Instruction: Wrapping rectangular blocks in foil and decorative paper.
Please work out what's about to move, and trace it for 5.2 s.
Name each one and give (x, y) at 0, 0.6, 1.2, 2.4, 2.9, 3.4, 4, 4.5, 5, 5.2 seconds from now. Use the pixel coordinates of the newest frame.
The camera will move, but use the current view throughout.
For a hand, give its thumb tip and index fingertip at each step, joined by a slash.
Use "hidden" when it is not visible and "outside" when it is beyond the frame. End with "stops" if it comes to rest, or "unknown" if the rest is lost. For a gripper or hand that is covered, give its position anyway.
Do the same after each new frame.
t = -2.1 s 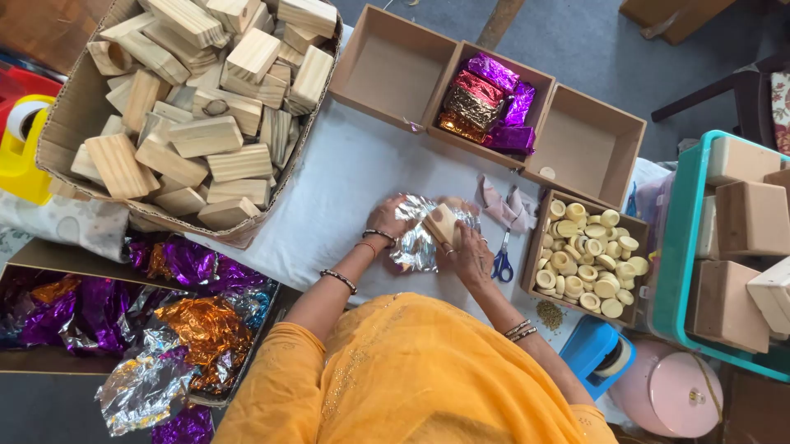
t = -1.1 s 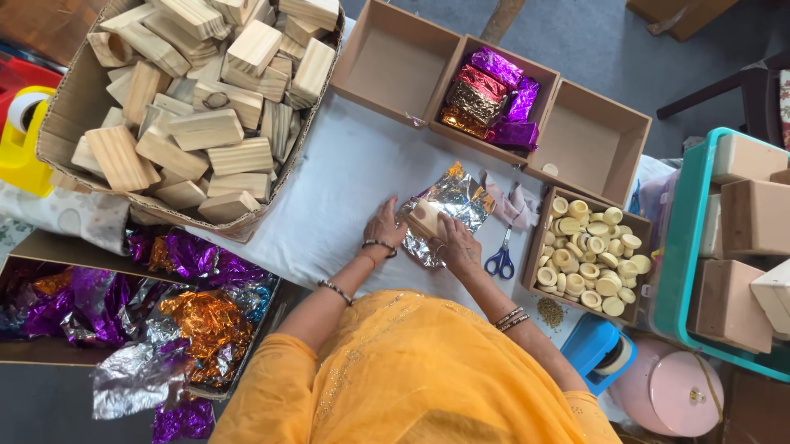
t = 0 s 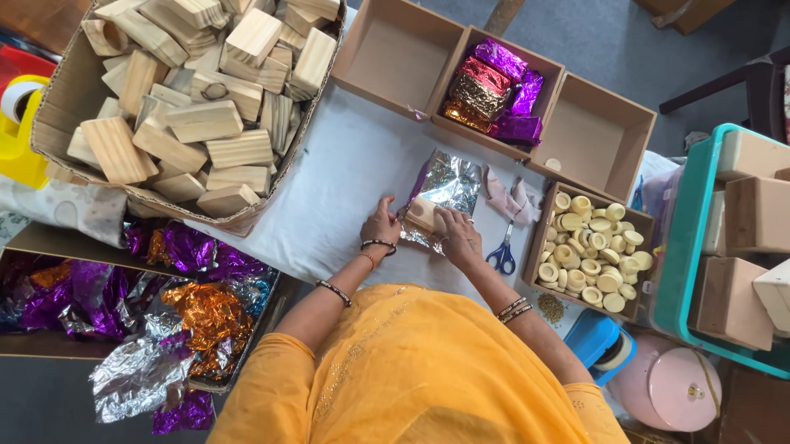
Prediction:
rectangular wooden block: (425, 216) (423, 210) (435, 212) (432, 200) (439, 198) (435, 197) (431, 195) (432, 192) (445, 201) hidden
purple and silver foil sheet: (443, 197) (446, 193) (449, 189) (448, 182) (449, 182) (451, 183) (445, 183) (445, 185) (451, 188) (452, 189)
left hand: (396, 221)/(391, 198) (417, 235)/(422, 231) (427, 216)/(423, 215) (422, 217)/(426, 213) (426, 199)/(428, 195) (432, 200)/(437, 196) (410, 203)/(409, 201) (436, 225)/(441, 224) (434, 208)/(440, 205) (433, 208)/(438, 208)
right hand: (437, 235)/(437, 209) (442, 233)/(434, 205) (449, 234)/(438, 210) (451, 217)/(443, 190) (437, 220)/(446, 194) (449, 207)/(449, 192) (448, 208)/(449, 193) (449, 207)/(450, 191) (456, 213)/(459, 199) (475, 231)/(479, 219)

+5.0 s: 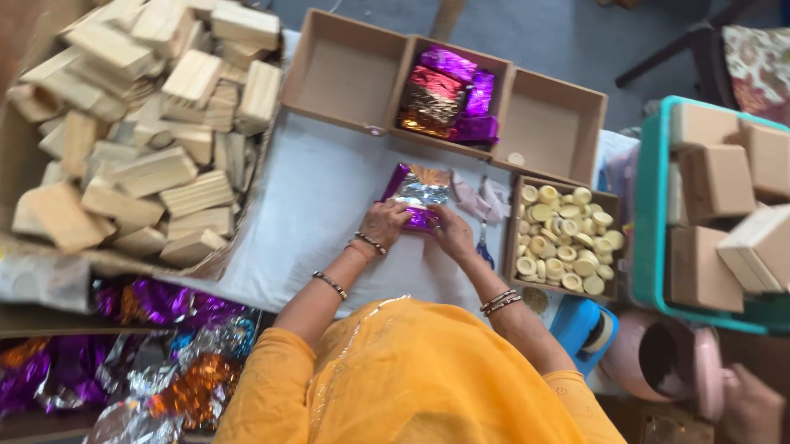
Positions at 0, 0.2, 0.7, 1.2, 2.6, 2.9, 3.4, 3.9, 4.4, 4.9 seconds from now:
purple and silver foil sheet: (420, 196) (421, 197) (422, 199) (421, 199) (410, 213) (406, 209) (408, 209) (408, 213) (405, 212) (411, 209)
left hand: (406, 219)/(412, 215) (405, 219)/(410, 218) (412, 223)/(415, 219) (406, 221)/(412, 219) (394, 208)/(397, 205) (388, 211)/(389, 211) (392, 223)/(400, 209) (377, 209)/(390, 195) (353, 190)/(354, 189) (403, 221)/(410, 211)
right hand: (429, 220)/(430, 206) (451, 235)/(453, 223) (463, 258)/(465, 250) (438, 201)/(440, 189) (422, 227)/(415, 218) (421, 231)/(412, 218) (420, 240)/(409, 218) (418, 241)/(410, 220) (418, 240)/(409, 219) (416, 249)/(412, 227)

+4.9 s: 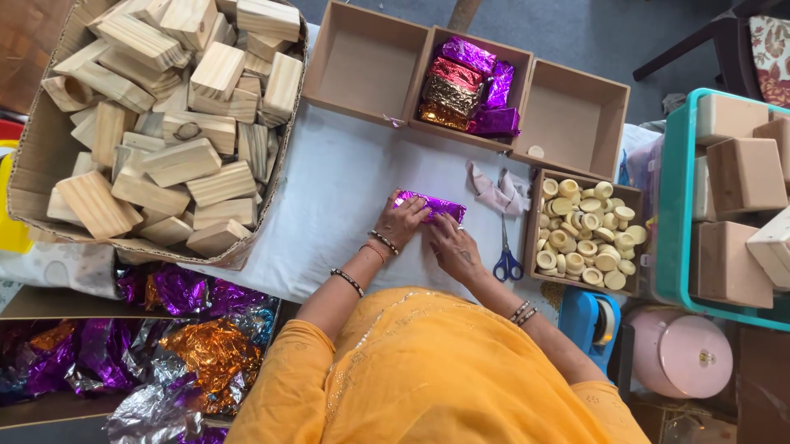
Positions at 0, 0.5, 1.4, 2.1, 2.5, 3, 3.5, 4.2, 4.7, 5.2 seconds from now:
left hand: (420, 218)/(428, 208) (416, 212)/(428, 206) (419, 212)/(422, 192) stops
right hand: (434, 246)/(431, 225) (439, 226)/(438, 198) (447, 212)/(440, 191) (460, 217)/(461, 197) (626, 261)/(635, 256) (630, 328)/(635, 331) (604, 368)/(609, 370) (598, 378)/(601, 377) (609, 374)/(606, 374) (604, 375)/(606, 372)

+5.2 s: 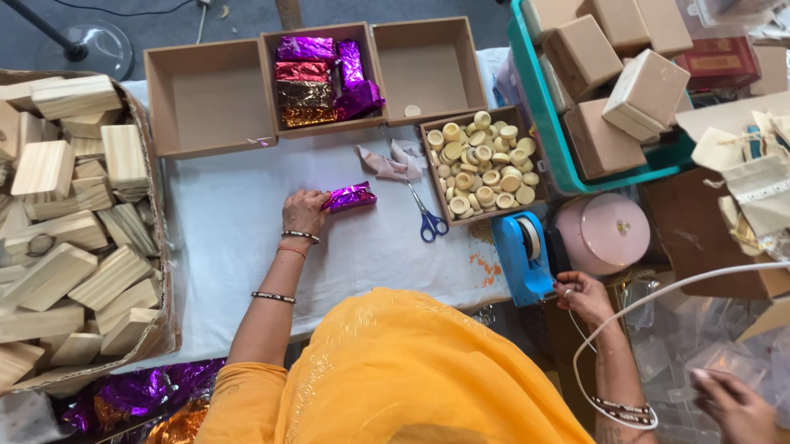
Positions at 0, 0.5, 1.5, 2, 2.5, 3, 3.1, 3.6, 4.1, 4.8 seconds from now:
right hand: (555, 283)/(557, 279) (552, 286)/(557, 278) (561, 291)/(570, 288) (563, 290)/(570, 288) (559, 290)/(562, 290) (555, 290)/(554, 290) (554, 290)/(553, 290) (552, 289)/(550, 290) (555, 304)/(553, 303) (391, 221)/(390, 221)

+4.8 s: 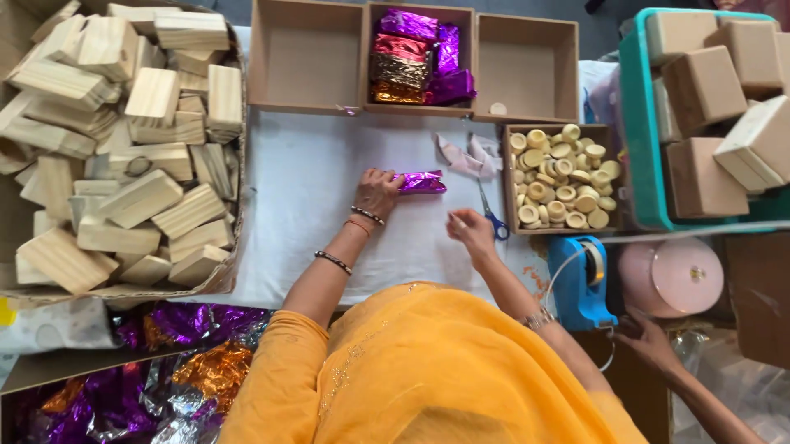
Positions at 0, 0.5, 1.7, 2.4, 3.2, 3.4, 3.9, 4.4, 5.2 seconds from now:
left hand: (397, 187)/(402, 178) (394, 185)/(396, 179) (395, 187)/(402, 179) (392, 184)/(401, 177) (404, 206)/(396, 176) (396, 180)/(393, 169) (405, 163)/(404, 164) (397, 190)/(406, 186) (401, 171)/(404, 149)
right hand: (452, 217)/(450, 216) (415, 174)/(415, 173) (407, 182)/(417, 185) (434, 212)/(439, 218) (417, 199)/(418, 182) stops

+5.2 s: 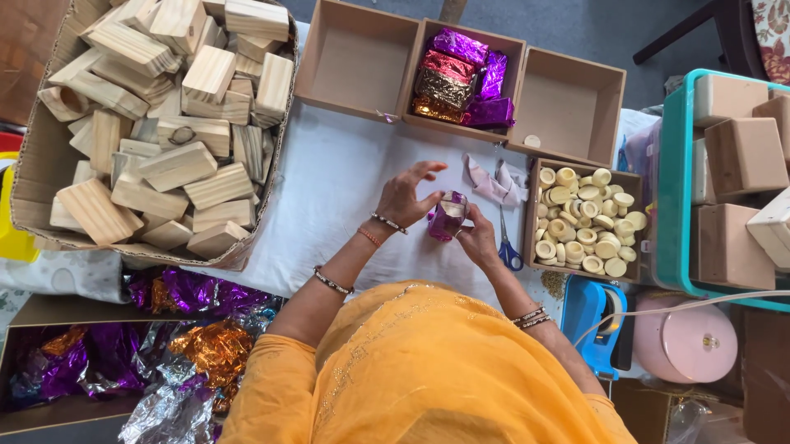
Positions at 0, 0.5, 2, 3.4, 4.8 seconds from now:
left hand: (440, 194)/(447, 173) (442, 215)/(445, 204) (447, 212)/(450, 207) (444, 224)/(447, 217) (430, 225)/(442, 218)
right hand: (445, 227)/(452, 204) (444, 226)/(450, 205) (461, 218)/(465, 203) (459, 227)/(456, 216) (482, 268)/(478, 260)

